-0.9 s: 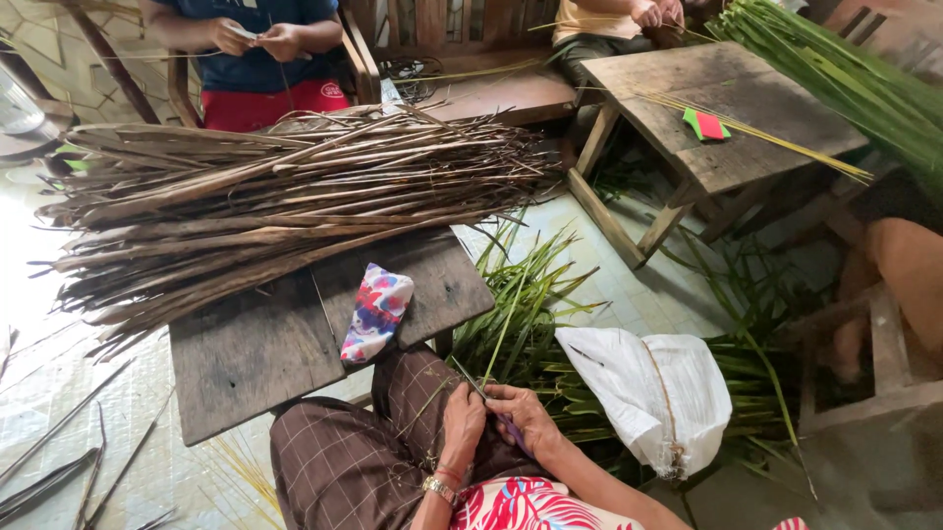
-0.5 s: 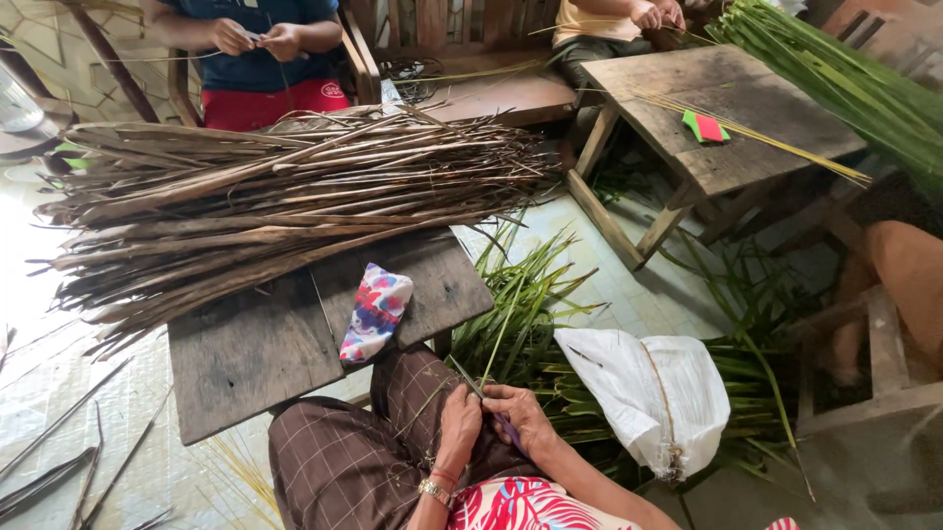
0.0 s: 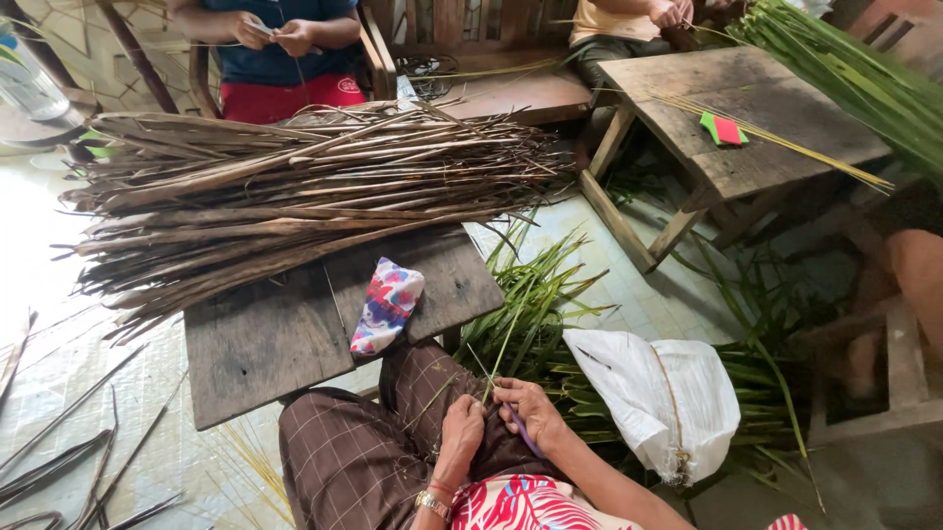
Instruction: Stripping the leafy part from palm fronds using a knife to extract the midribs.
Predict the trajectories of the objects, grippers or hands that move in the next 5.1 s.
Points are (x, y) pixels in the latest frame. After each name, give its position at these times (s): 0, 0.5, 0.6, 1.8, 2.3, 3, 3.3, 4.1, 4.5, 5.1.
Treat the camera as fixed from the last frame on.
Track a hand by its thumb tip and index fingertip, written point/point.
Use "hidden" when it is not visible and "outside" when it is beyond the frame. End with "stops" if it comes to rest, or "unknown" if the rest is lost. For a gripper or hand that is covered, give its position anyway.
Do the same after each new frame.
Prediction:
green palm leaflet: (510, 331) (518, 338) (515, 344) (499, 364) (503, 377) (497, 373) (492, 386) (480, 401) (465, 434) (443, 472)
left hand: (476, 405)/(483, 416) (475, 401)/(480, 406) (476, 408)/(478, 414) (457, 457)/(468, 466) (444, 487)/(445, 486) (471, 433)/(477, 434) (457, 454)/(467, 459) (474, 399)/(476, 403) (457, 441)/(465, 449) (433, 482)/(442, 494)

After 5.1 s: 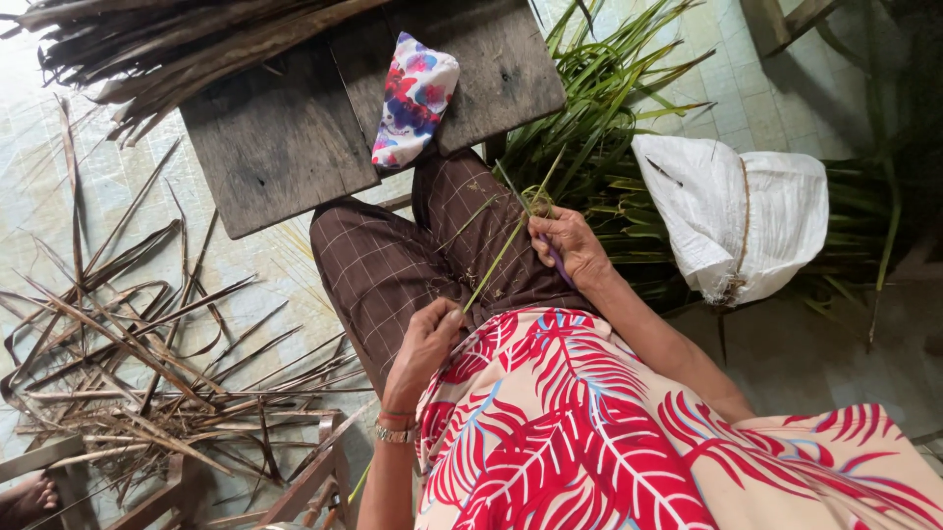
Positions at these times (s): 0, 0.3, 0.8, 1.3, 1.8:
purple-handled knife: (536, 225) (539, 222) (537, 223) (546, 227) (609, 186)
green palm leaflet: (471, 302) (456, 321) (457, 324) (475, 319) (445, 285)
left hand: (459, 316)/(467, 326) (447, 329)/(451, 343) (449, 331)/(451, 349) (462, 338)/(462, 353) (424, 324)/(426, 342)
right hand: (527, 219)/(529, 217) (533, 214)/(535, 216) (530, 216)/(534, 219) (537, 215)/(540, 217) (598, 168)/(601, 170)

